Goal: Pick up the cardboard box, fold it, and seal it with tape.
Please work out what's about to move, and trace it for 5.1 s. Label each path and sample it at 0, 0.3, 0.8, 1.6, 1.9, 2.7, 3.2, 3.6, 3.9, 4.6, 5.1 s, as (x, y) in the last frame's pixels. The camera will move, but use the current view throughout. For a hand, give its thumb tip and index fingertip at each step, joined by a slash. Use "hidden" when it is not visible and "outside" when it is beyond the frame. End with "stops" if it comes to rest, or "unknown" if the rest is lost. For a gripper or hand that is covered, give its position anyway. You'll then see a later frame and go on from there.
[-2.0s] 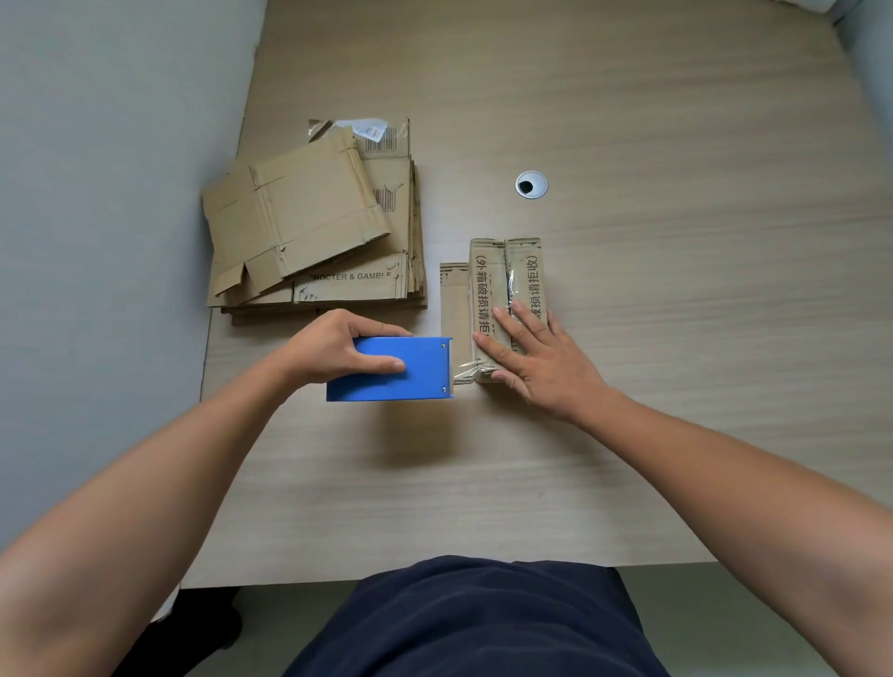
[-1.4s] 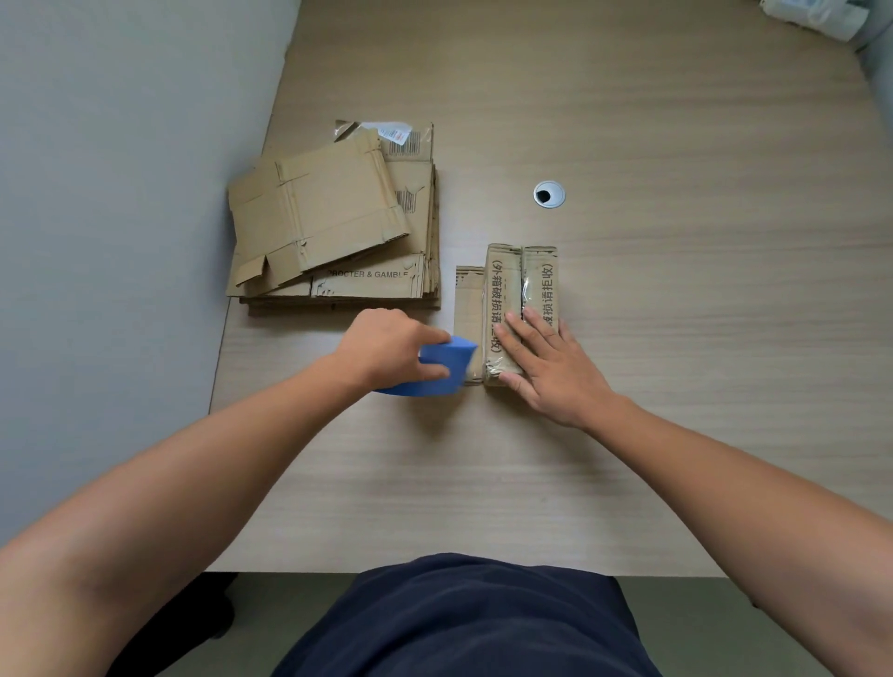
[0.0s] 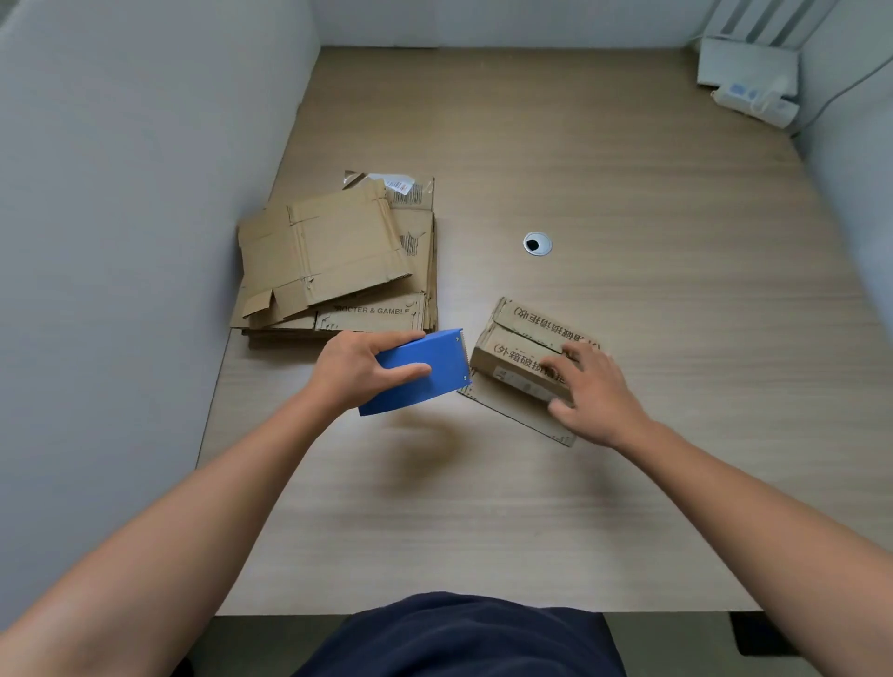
blue tape dispenser: (416, 371) (418, 365) (413, 360) (427, 376) (453, 397) (562, 407) (575, 420) (568, 420) (562, 424) (555, 430) (558, 413)
cardboard box with printed text: (532, 366) (535, 362) (545, 388) (535, 366) (535, 351) (546, 346) stops
left hand: (426, 363)/(423, 333) (430, 357)/(427, 325) (425, 353)/(418, 318) (441, 371)/(433, 335) (466, 392)/(458, 356) (573, 403)/(564, 359) (585, 416)/(575, 369) (575, 417)/(566, 371) (568, 419)/(556, 372) (560, 428)/(552, 382) (560, 427)/(541, 364)
right hand: (554, 402)/(547, 358) (517, 394)/(528, 349) (494, 419)/(540, 382) (503, 431)/(517, 370) (560, 414)/(533, 354) (587, 387)/(576, 382) (603, 382)/(585, 380) (590, 383)/(566, 374) (586, 391)/(559, 373) (583, 415)/(562, 399) (595, 407)/(579, 390)

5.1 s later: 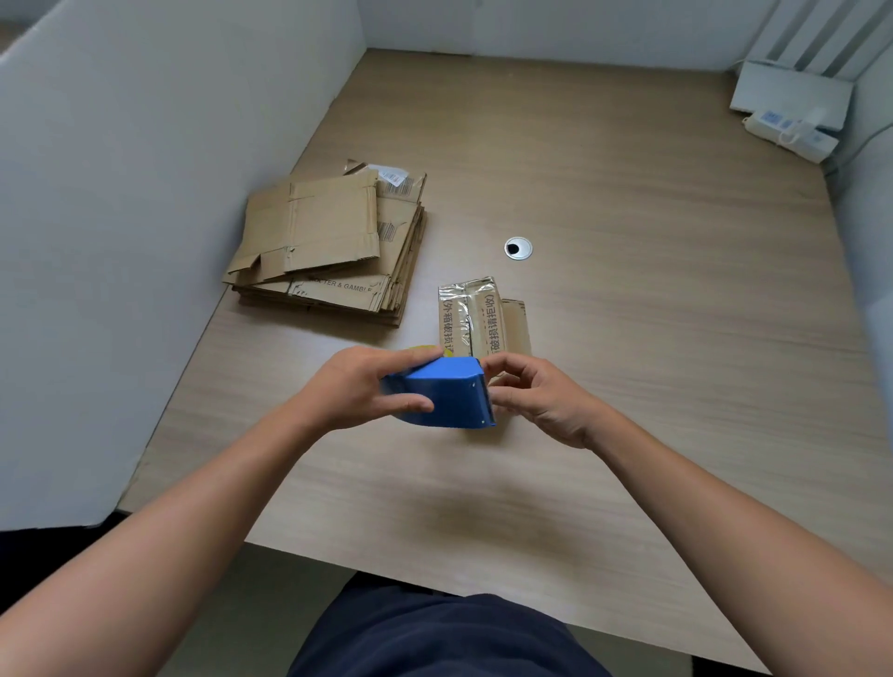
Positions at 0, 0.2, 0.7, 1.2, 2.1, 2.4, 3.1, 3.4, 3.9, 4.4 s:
blue tape dispenser: (440, 391) (445, 383) (446, 381) (445, 384) (416, 405) (413, 402) (396, 410) (403, 401) stops
left hand: (429, 400)/(442, 346) (430, 399)/(443, 347) (431, 406)/(446, 360) (431, 407)/(446, 362) (409, 403)/(423, 362) (414, 405)/(427, 360) (393, 404)/(404, 365) (394, 400)/(403, 357) (419, 398)/(422, 370) (415, 396)/(415, 371)
right hand: (483, 394)/(471, 376) (485, 397)/(473, 374) (485, 389)/(473, 379) (486, 391)/(478, 389) (474, 393)/(481, 392) (478, 393)/(477, 379) (499, 377)/(507, 380) (489, 365)/(495, 367) (516, 379)/(525, 383) (510, 383)/(515, 391)

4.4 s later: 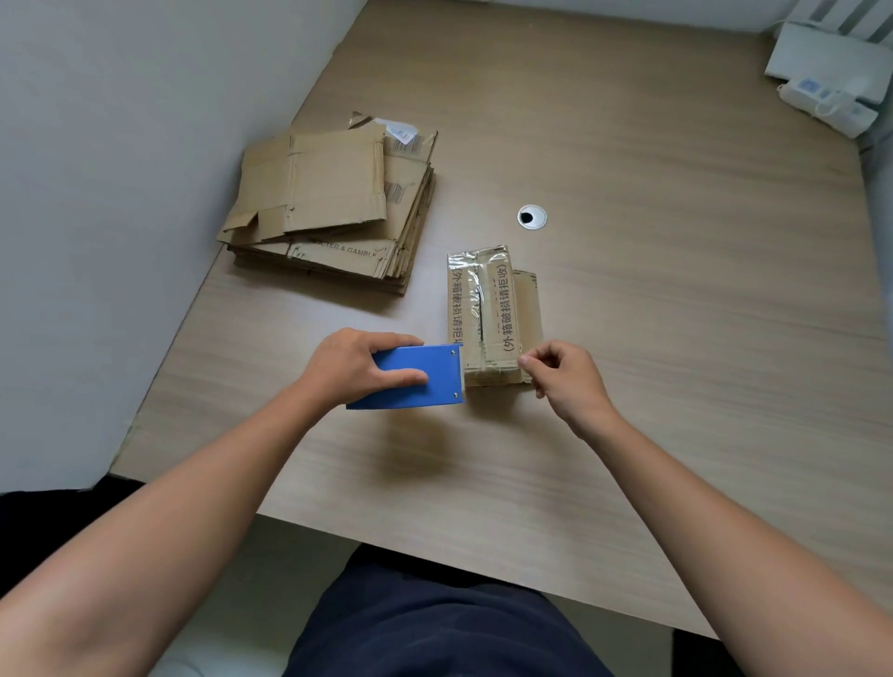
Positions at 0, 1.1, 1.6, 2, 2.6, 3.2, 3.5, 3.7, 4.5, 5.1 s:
blue tape dispenser: (407, 377) (409, 378) (407, 375) (407, 374) (379, 376) (402, 368) (402, 366) (397, 367) (396, 362) (386, 352)
left hand: (424, 370)/(423, 343) (419, 370)/(421, 347) (418, 366)/(419, 343) (417, 365)/(418, 342) (400, 366)/(391, 337) (420, 364)/(402, 334) (419, 361)/(394, 339) (416, 358)/(391, 340) (408, 357)/(386, 330) (399, 349)/(376, 320)
right hand: (522, 360)/(527, 368) (517, 370)/(519, 350) (535, 358)/(539, 361) (465, 359)/(459, 323) (468, 367)/(455, 334) (455, 369)/(462, 326) (452, 366)/(464, 325) (449, 363)/(463, 323) (450, 360)/(461, 316) (450, 365)/(436, 329)

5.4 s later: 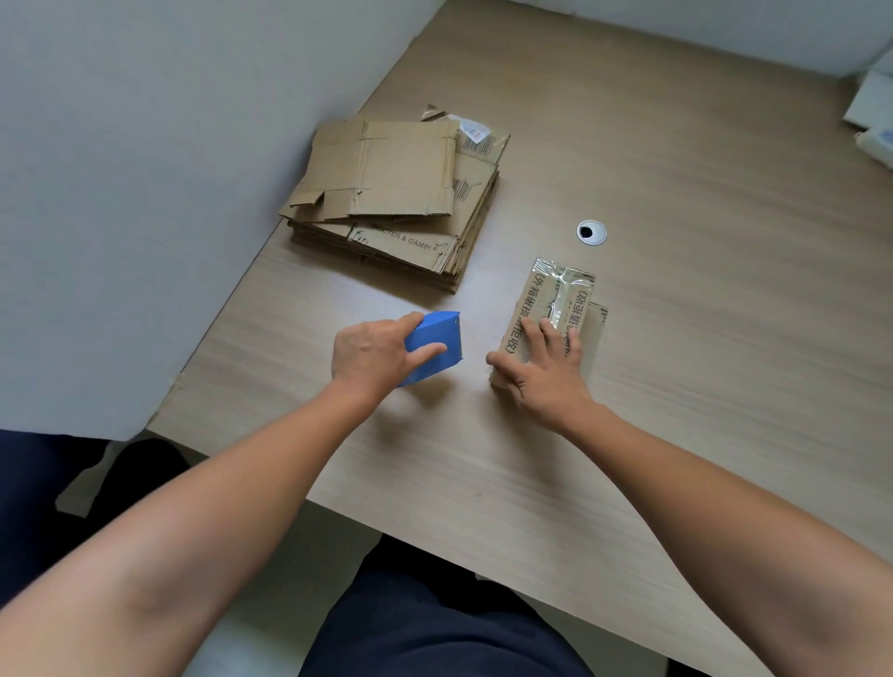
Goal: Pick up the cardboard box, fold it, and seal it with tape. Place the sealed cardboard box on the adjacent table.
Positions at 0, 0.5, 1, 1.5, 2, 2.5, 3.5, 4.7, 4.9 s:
blue tape dispenser: (426, 348) (420, 345) (356, 332) (347, 331) (346, 338) stops
cardboard box with printed text: (547, 331) (547, 331) (547, 331) (547, 331) (548, 326) (579, 312) (551, 316) (547, 319) (543, 310)
left hand: (439, 342)/(415, 317) (418, 336)/(402, 303) (364, 339)/(347, 301) (374, 344)/(351, 308) (545, 344)/(531, 305) (556, 323)/(533, 288) (487, 330)/(503, 281) (532, 304)/(538, 271) (535, 291)/(549, 236)
right hand: (499, 371)/(491, 356) (491, 365)/(495, 365) (494, 360)/(497, 337) (497, 355)/(519, 319) (578, 353)/(586, 341) (606, 353)/(625, 344) (573, 357)/(578, 331) (539, 377)/(588, 320) (536, 372)/(585, 316)

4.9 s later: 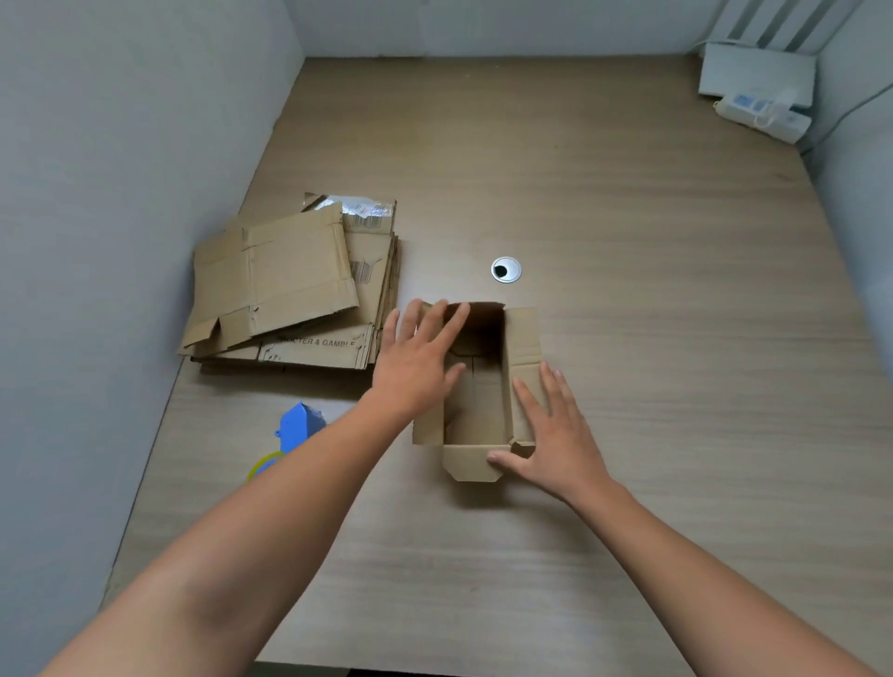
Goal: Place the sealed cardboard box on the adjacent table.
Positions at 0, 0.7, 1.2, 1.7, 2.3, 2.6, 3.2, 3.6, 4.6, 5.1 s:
cardboard box with printed text: (476, 387) (466, 377) (566, 405) outside outside outside outside outside hidden hidden
left hand: (464, 361)/(461, 303) (432, 374)/(423, 360) (514, 400)/(522, 399) outside outside outside outside outside (525, 580)/(475, 521) (276, 421)/(232, 397)
right hand: (489, 450)/(521, 372) (509, 394)/(534, 371) (611, 443)/(598, 437) outside outside outside outside outside (653, 671)/(614, 519) (364, 411)/(370, 347)

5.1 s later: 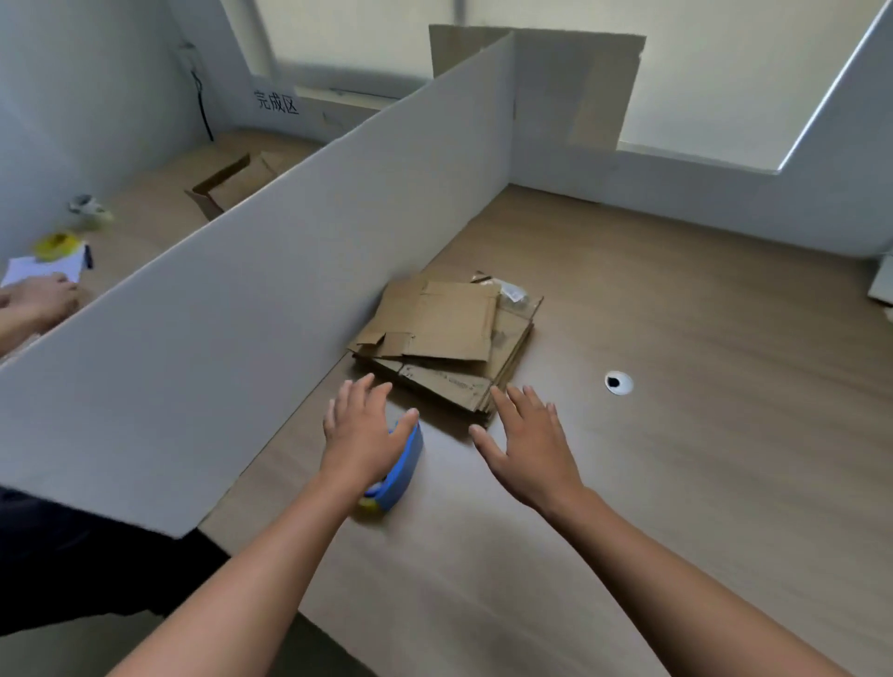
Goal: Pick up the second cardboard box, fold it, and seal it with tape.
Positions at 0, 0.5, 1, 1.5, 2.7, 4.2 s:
plain brown cardboard box: (430, 320) (428, 311) (440, 306) (574, 414) (628, 486) (648, 511)
left hand: (410, 407)/(386, 381) (413, 311)/(387, 299) (425, 302)/(397, 291) (535, 414)/(521, 346) (617, 413)/(562, 380) (602, 454)/(616, 452)
right hand: (476, 424)/(494, 384) (463, 326)/(490, 307) (470, 317)/(502, 296) (635, 422)/(649, 395) (707, 531)/(716, 492) (702, 553)/(691, 518)

